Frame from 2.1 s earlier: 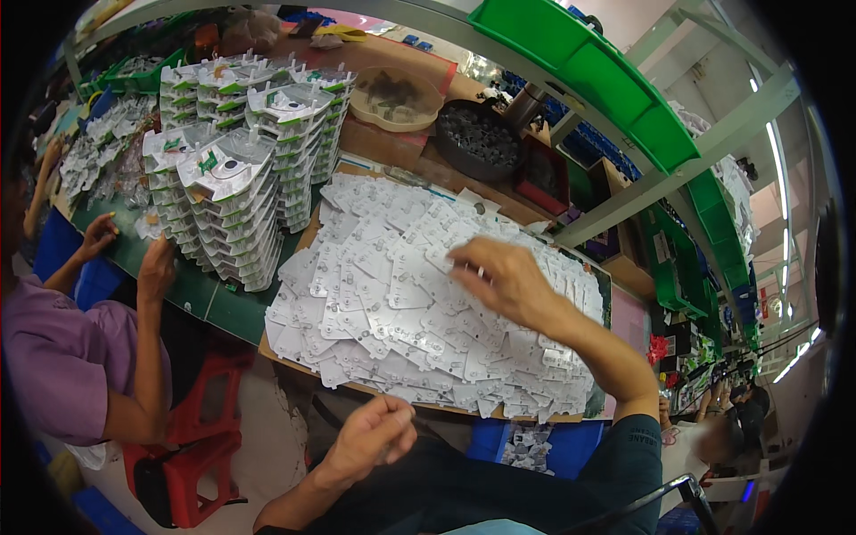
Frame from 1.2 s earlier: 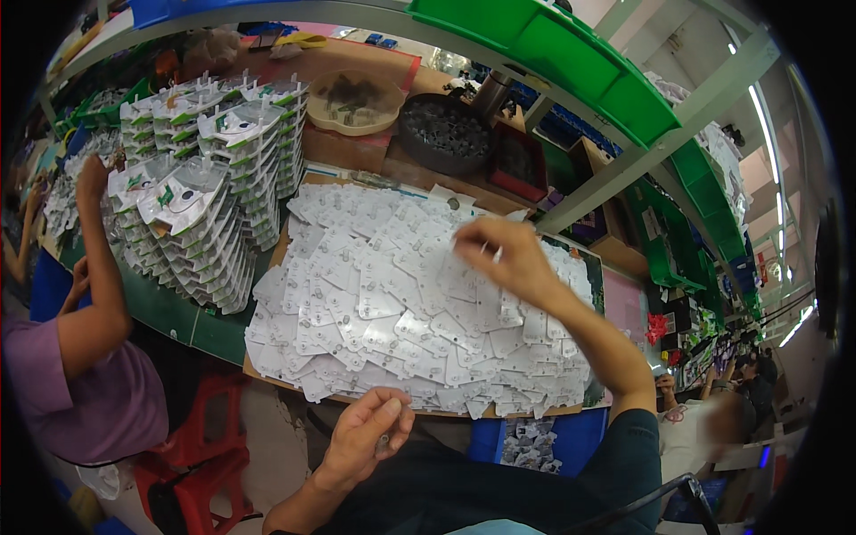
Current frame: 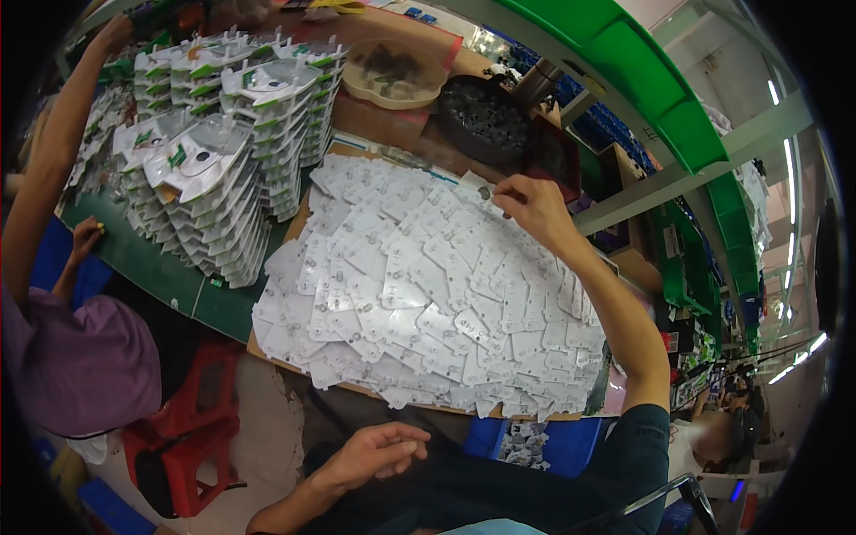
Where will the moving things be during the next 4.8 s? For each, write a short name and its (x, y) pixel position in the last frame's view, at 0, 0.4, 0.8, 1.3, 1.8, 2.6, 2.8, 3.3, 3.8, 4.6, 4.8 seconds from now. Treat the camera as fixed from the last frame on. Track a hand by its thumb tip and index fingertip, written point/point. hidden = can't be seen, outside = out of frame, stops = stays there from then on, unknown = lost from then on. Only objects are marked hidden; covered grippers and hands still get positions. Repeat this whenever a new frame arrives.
small metal spring: (491, 195) (444, 280) (440, 280) hidden hidden hidden hidden hidden hidden hidden hidden
small metal spring: hidden hidden hidden (419, 405) (470, 317) (482, 196) (483, 195) (499, 187) (484, 227) hidden hidden
left hand: (412, 445)/(425, 435) (409, 448)/(419, 444) (400, 439)/(417, 439) (408, 397)/(425, 389) (411, 403)/(421, 392) (404, 439)/(418, 435) (405, 444)/(418, 440) (409, 446)/(413, 442) (408, 448)/(420, 445) (397, 369)/(404, 353) (399, 368)/(405, 349)
right hand: (499, 202)/(501, 196) (459, 283)/(457, 275) (454, 292)/(451, 280) (435, 417)/(428, 395) (483, 322)/(478, 313) (488, 198)/(490, 194) (490, 196)/(492, 192) (508, 193)/(512, 191) (494, 233)/(493, 226) (457, 338)/(453, 323) (439, 380)/(434, 359)

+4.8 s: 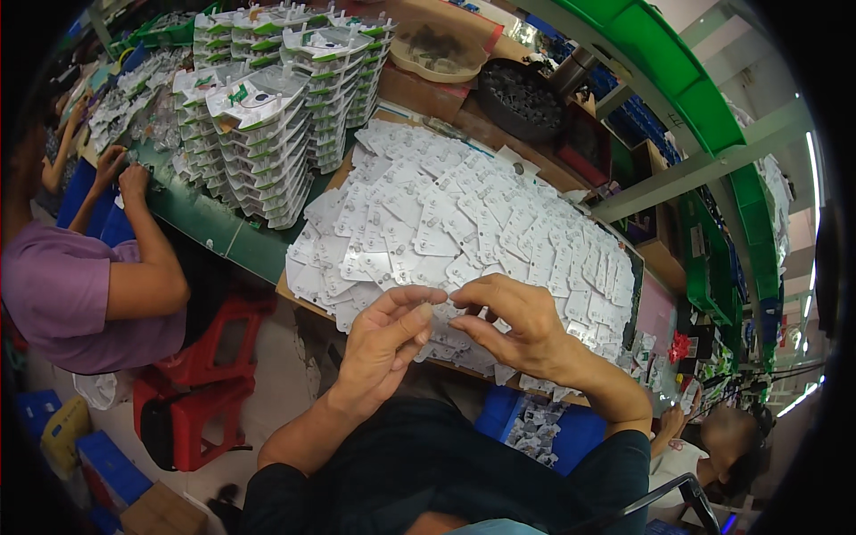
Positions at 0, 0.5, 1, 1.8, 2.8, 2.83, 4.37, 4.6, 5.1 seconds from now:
small metal spring: hidden (443, 302) (547, 170) (518, 171) (502, 223) (501, 224) hidden hidden hidden
left hand: (425, 308)/(432, 292) (426, 302)/(436, 295) (386, 382)/(395, 361) (380, 391)/(390, 378) (401, 412)/(413, 401) (401, 412)/(414, 401) (406, 297)/(453, 303) (432, 319)/(455, 314) (436, 317)/(447, 310)
right hand: (462, 323)/(460, 298) (456, 313)/(456, 296) (556, 173)/(557, 167) (525, 172)/(527, 169) (513, 231)/(513, 222) (512, 233)/(512, 223) (448, 362)/(435, 347) (461, 328)/(451, 315) (473, 327)/(467, 315)

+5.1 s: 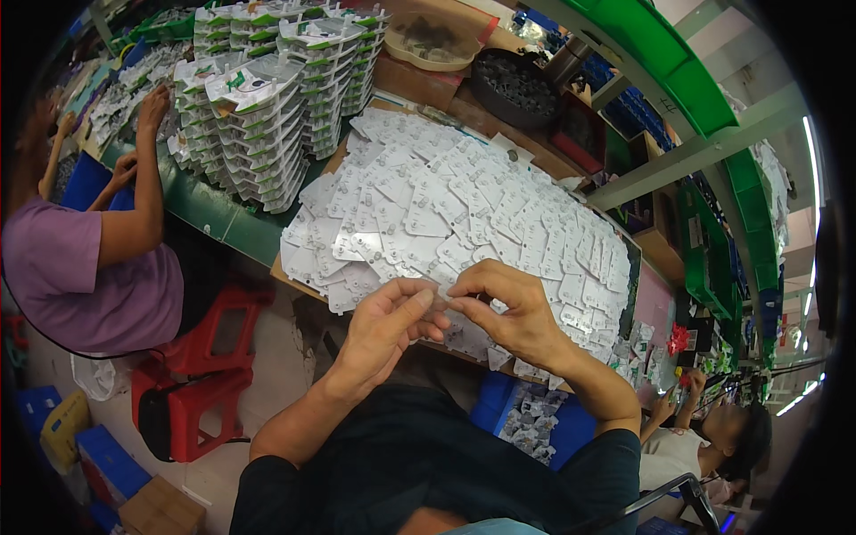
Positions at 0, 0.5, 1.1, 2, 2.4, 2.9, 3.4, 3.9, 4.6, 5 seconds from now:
bunch of small metal springs: (431, 306) (436, 305) (437, 308) (433, 329) (434, 340) (424, 336) (433, 342) hidden hidden hidden
small metal spring: hidden hidden hidden hidden hidden (442, 310) (461, 293) (531, 152) (512, 160) (522, 147)
left hand: (427, 295)/(438, 290) (434, 302)/(439, 287) (432, 295)/(441, 289) (433, 310)/(438, 313) (441, 321)/(448, 326) (429, 310)/(437, 317) (431, 326)/(444, 327) (435, 377)/(444, 375) (423, 388)/(429, 385) (425, 390)/(434, 392)
right hand: (463, 306)/(457, 294) (464, 298)/(461, 289) (465, 302)/(460, 292) (464, 310)/(459, 297) (466, 324)/(459, 312) (461, 321)/(454, 309) (478, 301)/(472, 290) (537, 151)/(539, 149) (518, 161)/(520, 159) (529, 151)/(534, 150)

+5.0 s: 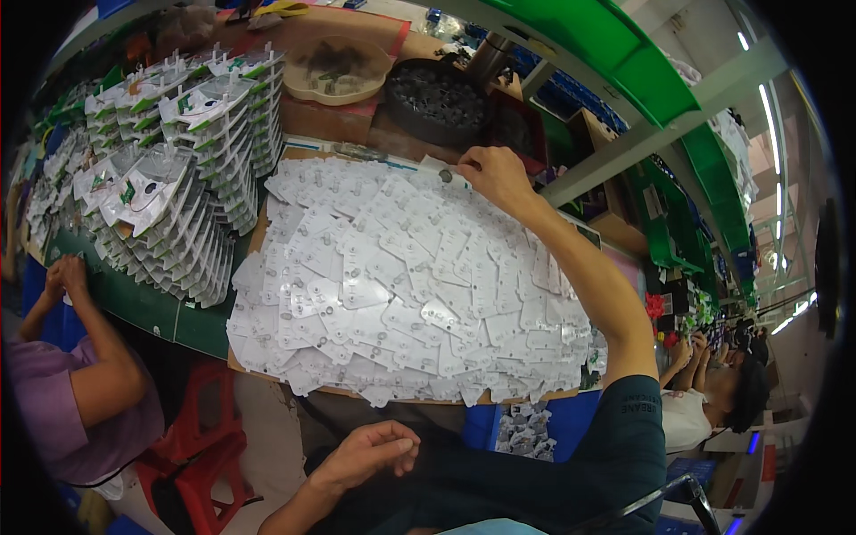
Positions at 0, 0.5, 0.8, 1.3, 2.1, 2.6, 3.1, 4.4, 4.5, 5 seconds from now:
bunch of small metal springs: hidden hidden hidden (394, 404) (415, 392) hidden hidden hidden hidden hidden
small metal spring: (453, 167) (454, 247) (447, 245) hidden hidden hidden hidden hidden hidden hidden
small metal spring: hidden hidden hidden hidden (431, 366) (422, 361) (431, 345) (447, 177) (446, 178) (447, 195)
left hand: (408, 445)/(417, 443) (418, 454)/(429, 458) (404, 446)/(417, 450) (393, 381)/(408, 368) (415, 368)/(426, 364) (418, 369)/(422, 365) (409, 371)/(418, 368) (393, 431)/(406, 425) (395, 433)/(408, 428) (400, 439)/(412, 435)
right hand: (462, 170)/(467, 166) (467, 251)/(465, 241) (459, 251)/(458, 242) (439, 338)/(437, 319) (448, 367)/(441, 357) (430, 363)/(436, 379) (446, 350)/(438, 336) (456, 177)/(451, 173) (456, 176)/(453, 172) (461, 201)/(456, 191)

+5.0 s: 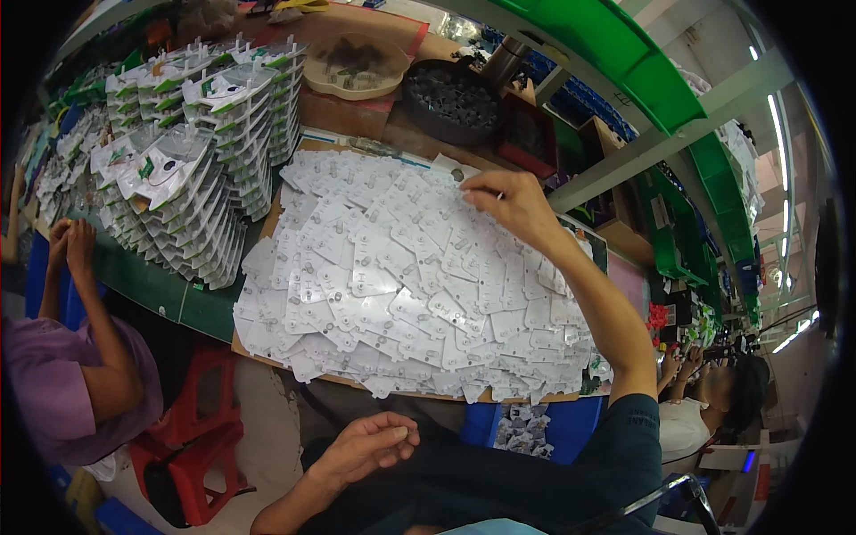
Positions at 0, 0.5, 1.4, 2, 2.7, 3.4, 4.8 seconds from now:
small metal spring: (461, 191) (466, 284) hidden hidden hidden hidden hidden
small metal spring: hidden hidden hidden hidden (421, 381) (417, 370) (461, 176)
left hand: (401, 431)/(413, 428) (405, 439)/(418, 437) (412, 401)/(427, 391) (410, 394)/(420, 391) (412, 381)/(424, 380) (402, 373)/(419, 370) (408, 420)/(419, 424)
right hand: (474, 198)/(470, 188) (483, 290)/(478, 281) (427, 415)/(428, 398) (429, 393)/(432, 386) (435, 385)/(430, 374) (432, 376)/(432, 367) (468, 175)/(465, 172)

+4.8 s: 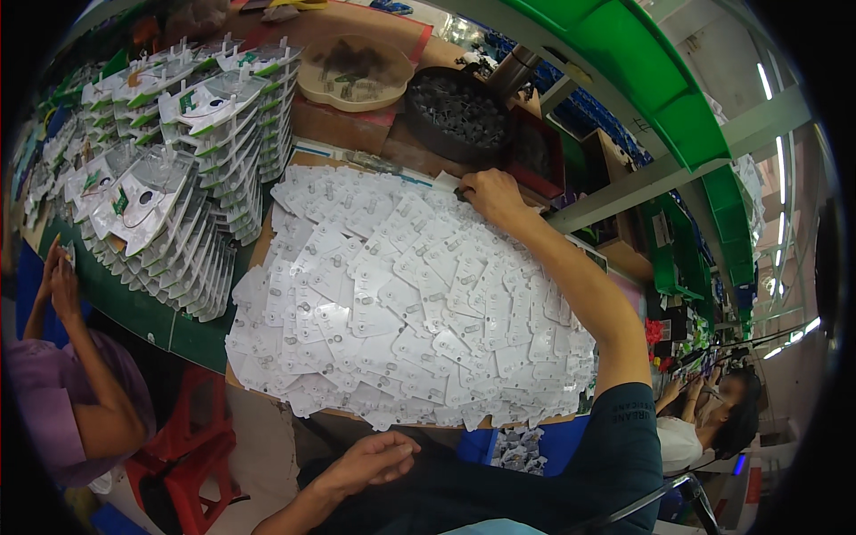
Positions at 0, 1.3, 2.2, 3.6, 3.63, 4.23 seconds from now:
small metal spring: (461, 193) (463, 340) hidden hidden hidden hidden
small metal spring: hidden hidden (435, 427) (462, 192) stops
left hand: (407, 448)/(418, 451) (416, 474)/(430, 475) (431, 421)/(444, 413) (400, 456)/(413, 449) (400, 455)/(414, 449) (402, 461)/(417, 462)
right hand: (469, 192)/(465, 188) (480, 347)/(477, 341) (449, 439)/(445, 424) (468, 195)/(467, 190) (468, 195)/(468, 190) (473, 190)/(480, 187)

